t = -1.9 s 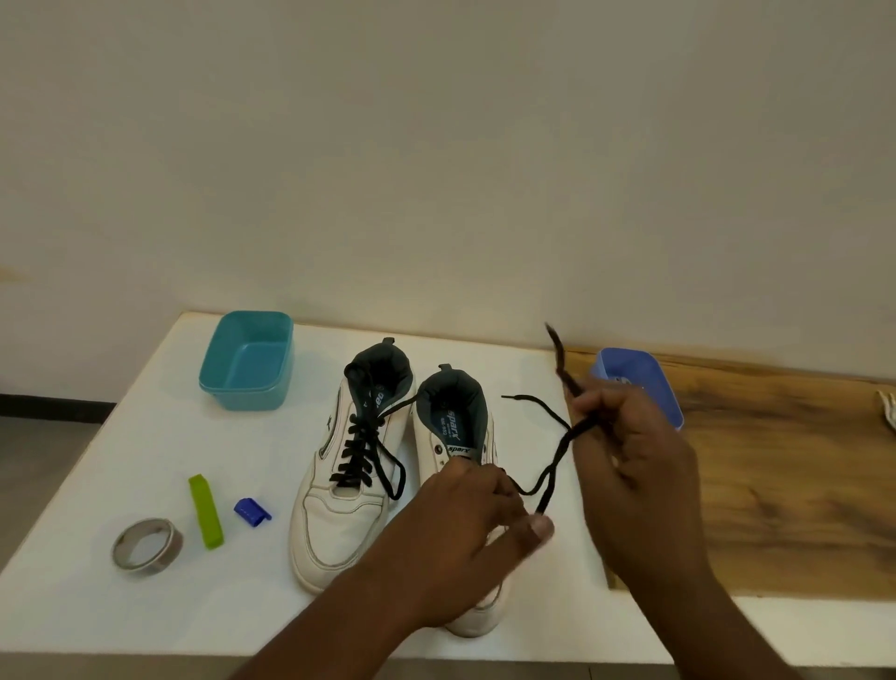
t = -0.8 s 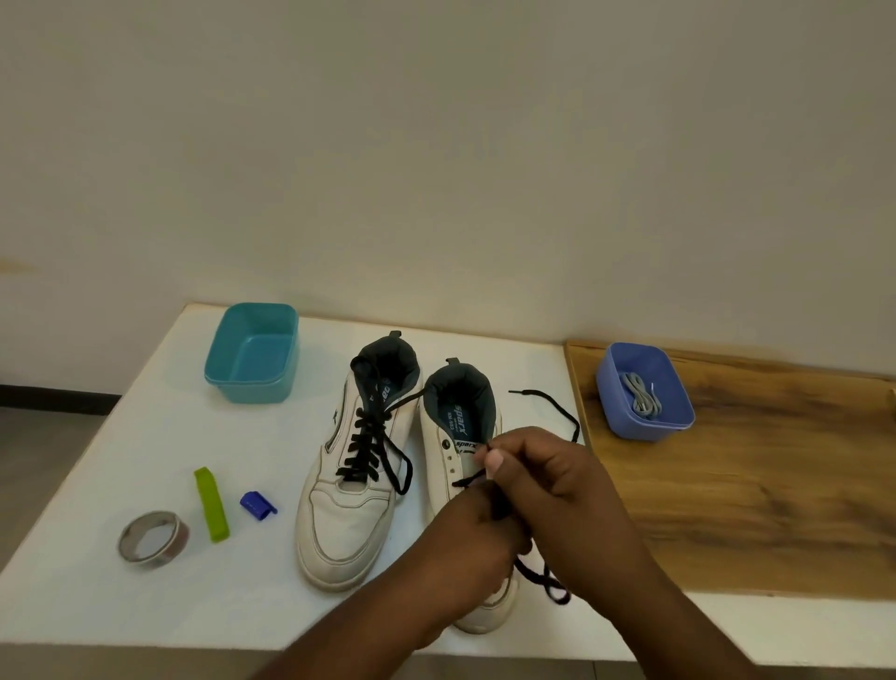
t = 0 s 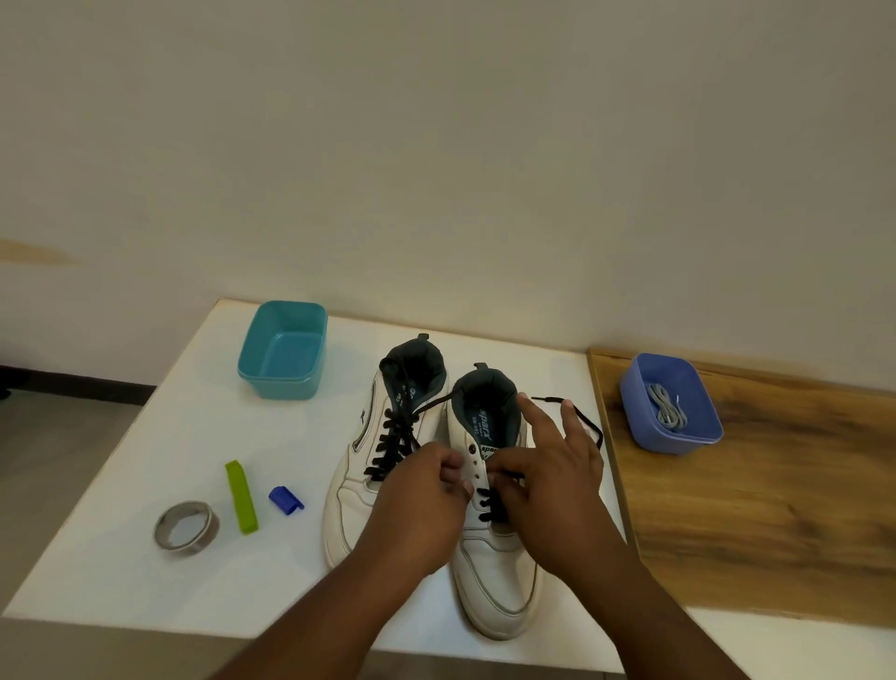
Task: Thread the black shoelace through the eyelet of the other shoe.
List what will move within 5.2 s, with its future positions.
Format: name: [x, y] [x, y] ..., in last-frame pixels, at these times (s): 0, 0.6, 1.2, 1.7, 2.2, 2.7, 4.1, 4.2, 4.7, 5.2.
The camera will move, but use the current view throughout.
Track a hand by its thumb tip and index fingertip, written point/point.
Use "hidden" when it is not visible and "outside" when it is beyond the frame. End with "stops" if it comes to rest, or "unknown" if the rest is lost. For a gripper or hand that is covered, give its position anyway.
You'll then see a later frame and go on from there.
black shoelace: [493, 502] [492, 511] [494, 510] [491, 491] [492, 494] [501, 495] [502, 495] [480, 503] [489, 514] [557, 495]
left hand: [461, 473]/[465, 454] [475, 467]/[481, 461] [479, 465]/[472, 457] [369, 362]/[380, 374] [420, 390]/[437, 417] [503, 478]/[481, 460] [494, 411]/[494, 439] [495, 409]/[519, 465] [505, 451]/[514, 486] [551, 504]/[541, 544]
right hand: [492, 473]/[480, 477] [491, 481]/[483, 492] [493, 483]/[482, 474] [492, 494]/[488, 459] [491, 496]/[488, 458] [490, 496]/[492, 446] [548, 462]/[531, 453] [512, 524]/[482, 527] [526, 513]/[503, 511] [604, 414]/[600, 396]

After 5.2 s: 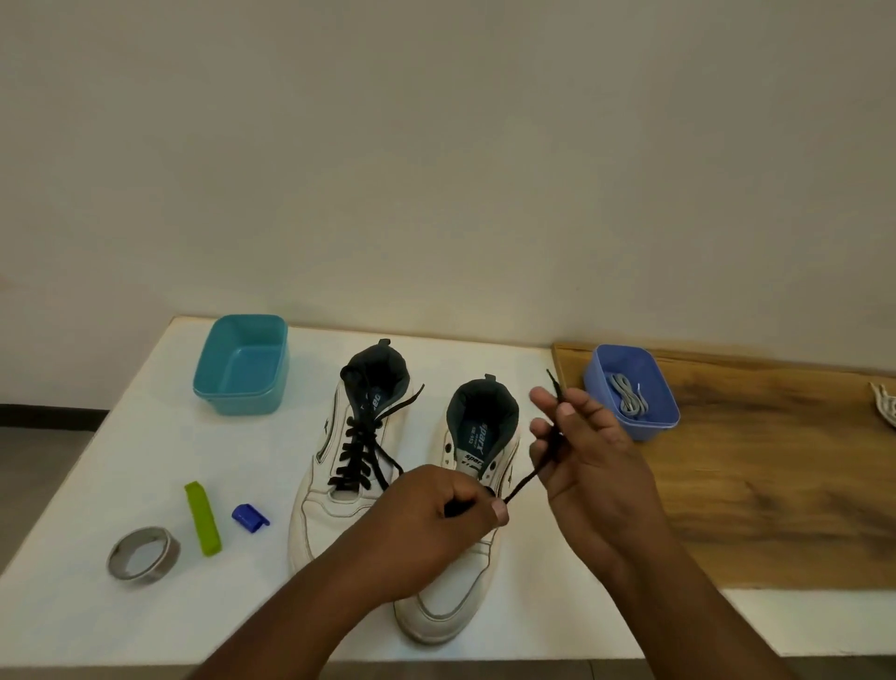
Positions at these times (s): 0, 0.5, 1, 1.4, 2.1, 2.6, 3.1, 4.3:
black shoelace: [515, 491] [468, 507] [459, 508] [457, 508] [452, 504] [451, 488] [447, 481] [457, 485]
left hand: [508, 500]/[499, 540] [456, 457]/[456, 466] [455, 469]/[441, 446] [444, 468]/[442, 457] [440, 456]/[441, 462] [369, 398]/[371, 405] [400, 393]/[404, 389] [435, 476]/[416, 479]
right hand: [559, 407]/[554, 390] [519, 419]/[503, 426] [472, 464]/[472, 464] [461, 463]/[453, 464] [453, 475]/[446, 453] [455, 476]/[463, 433] [439, 491]/[463, 433] [447, 513]/[465, 438]

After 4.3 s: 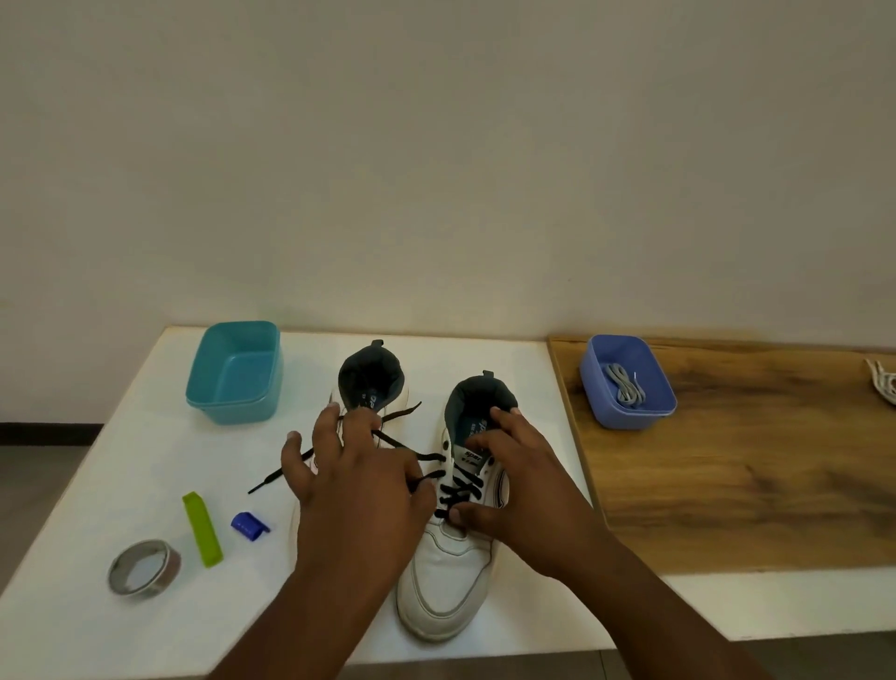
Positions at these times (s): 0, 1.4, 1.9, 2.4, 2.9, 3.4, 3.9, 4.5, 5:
black shoelace: [455, 484] [462, 465] [455, 489] [461, 492] [465, 507] [465, 510] [464, 511] [468, 508] [486, 482]
white sneaker: [456, 509] [459, 509] [459, 509] [459, 509] [461, 520] [462, 520] [461, 521] [465, 519] [475, 515]
left hand: [433, 475]/[414, 479] [379, 391]/[411, 373] [434, 439]/[414, 404] [427, 436]/[451, 425] [460, 462]/[462, 455] [462, 465]/[462, 465] [462, 461]/[464, 463] [468, 458]/[468, 461] [491, 511]/[457, 444]
right hand: [447, 512]/[462, 436] [477, 440]/[466, 429] [456, 452]/[478, 422] [498, 468]/[477, 432] [489, 476]/[469, 454] [482, 488]/[484, 491] [482, 485]/[482, 493] [485, 475]/[485, 485] [645, 378]/[640, 366]

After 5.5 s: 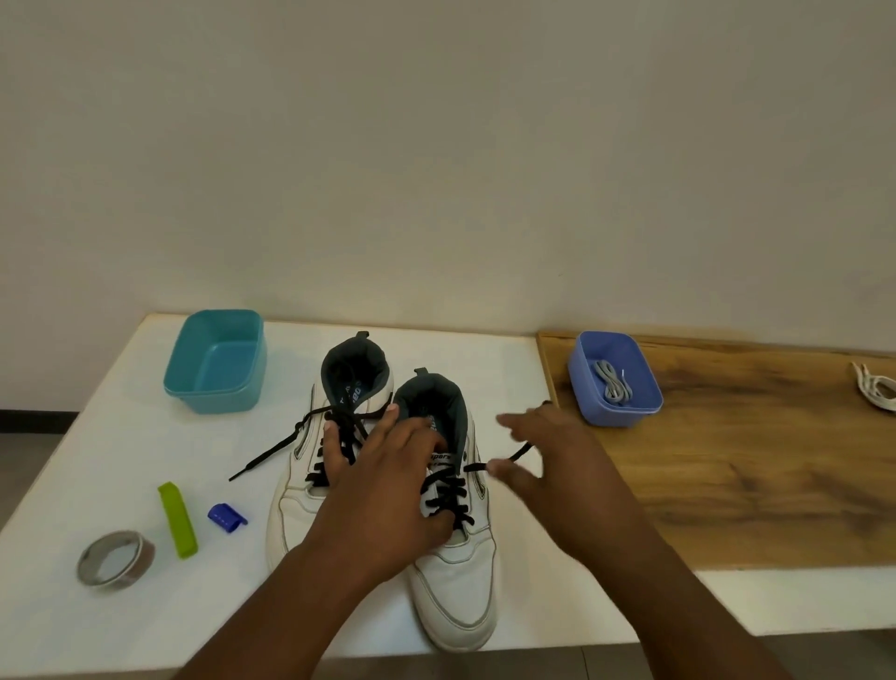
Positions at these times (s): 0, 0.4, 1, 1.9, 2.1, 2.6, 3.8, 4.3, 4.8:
black shoelace: [452, 484] [457, 481] [445, 494] [447, 499] [437, 458] [432, 506] [448, 497] stops
left hand: [459, 505]/[445, 431] [455, 507]/[437, 411] [435, 454]/[408, 436] [470, 473]/[481, 469] [430, 439]/[438, 422] [433, 436]/[451, 458] [433, 468]/[445, 461] [445, 471]/[450, 463] [446, 450]/[447, 393]
right hand: [491, 458]/[490, 427] [615, 381]/[610, 393] [527, 404]/[521, 383] [393, 555]/[376, 519] [400, 544]/[398, 515] [426, 469]/[424, 501] [466, 467]/[467, 465] [468, 464]/[466, 463] [472, 461]/[466, 458]

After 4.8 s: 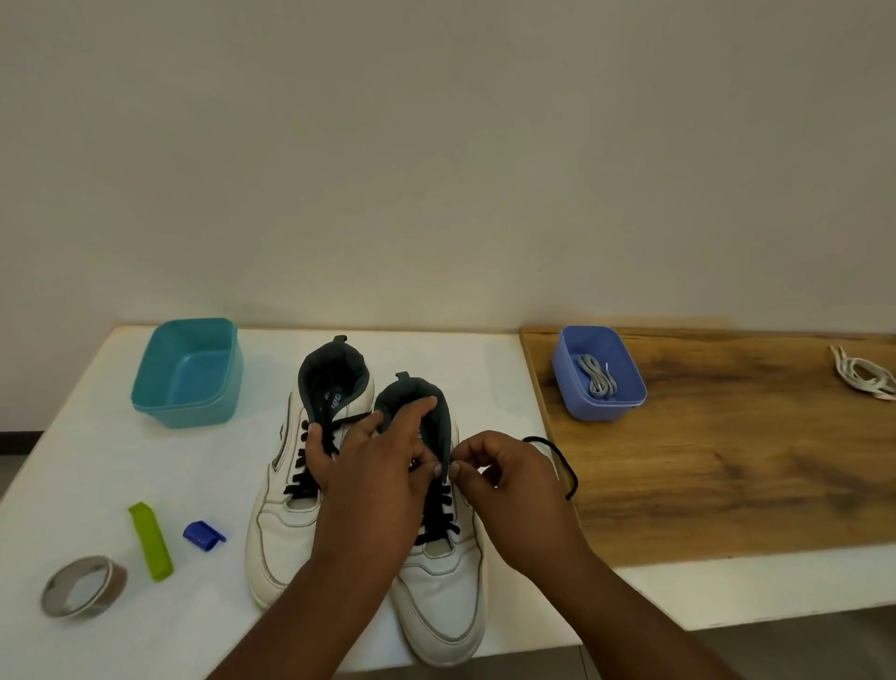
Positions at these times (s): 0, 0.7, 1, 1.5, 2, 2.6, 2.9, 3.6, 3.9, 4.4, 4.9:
black shoelace: [437, 502] [438, 502] [441, 501] [448, 469] [443, 483] [445, 479] [444, 475] [442, 492] [452, 476] [447, 470] [450, 483]
left hand: [430, 454]/[428, 395] [423, 459]/[425, 392] [432, 458]/[431, 399] [454, 491]/[436, 429] [452, 493]/[437, 430] [456, 493]/[438, 434] [458, 499]/[436, 433] [380, 442]/[406, 378] [447, 426]/[456, 429] [457, 442]/[461, 477] [508, 532]/[478, 566]
right hand: [456, 463]/[450, 461] [456, 463]/[448, 465] [465, 457]/[462, 468] [573, 383]/[574, 366] [477, 441]/[474, 425] [509, 407]/[504, 421] [546, 384]/[547, 363] [474, 499]/[474, 499] [506, 431]/[494, 418] [453, 427]/[437, 439] [501, 397]/[455, 402]

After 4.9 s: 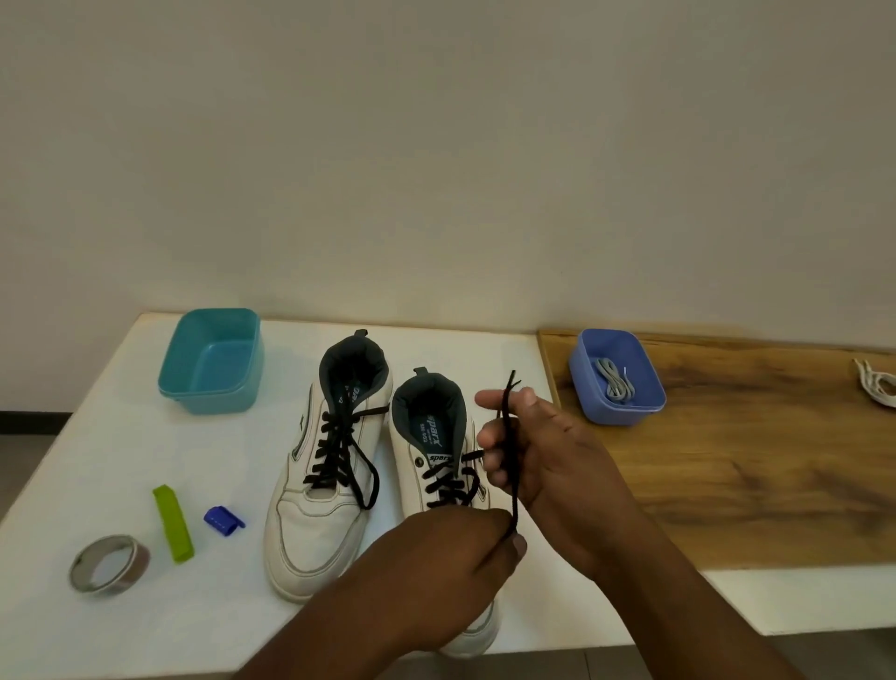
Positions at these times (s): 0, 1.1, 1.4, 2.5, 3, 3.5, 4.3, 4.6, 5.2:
black shoelace: [469, 480] [452, 504] [451, 500] [445, 499] [444, 494] [444, 469] [445, 481] [448, 486] [453, 479]
left hand: [526, 531]/[494, 563] [443, 426]/[437, 424] [388, 419]/[401, 423] [424, 462]/[422, 437] [418, 449]/[424, 439] [344, 402]/[363, 403] [413, 410]/[380, 383] [432, 448]/[430, 427] [449, 449]/[408, 504]
right hand: [523, 395]/[476, 399] [449, 461]/[441, 466] [459, 440]/[453, 439] [439, 448]/[433, 454] [434, 448]/[425, 454] [420, 482]/[444, 426] [439, 478]/[453, 414] [461, 463]/[484, 425] [525, 412]/[513, 378]

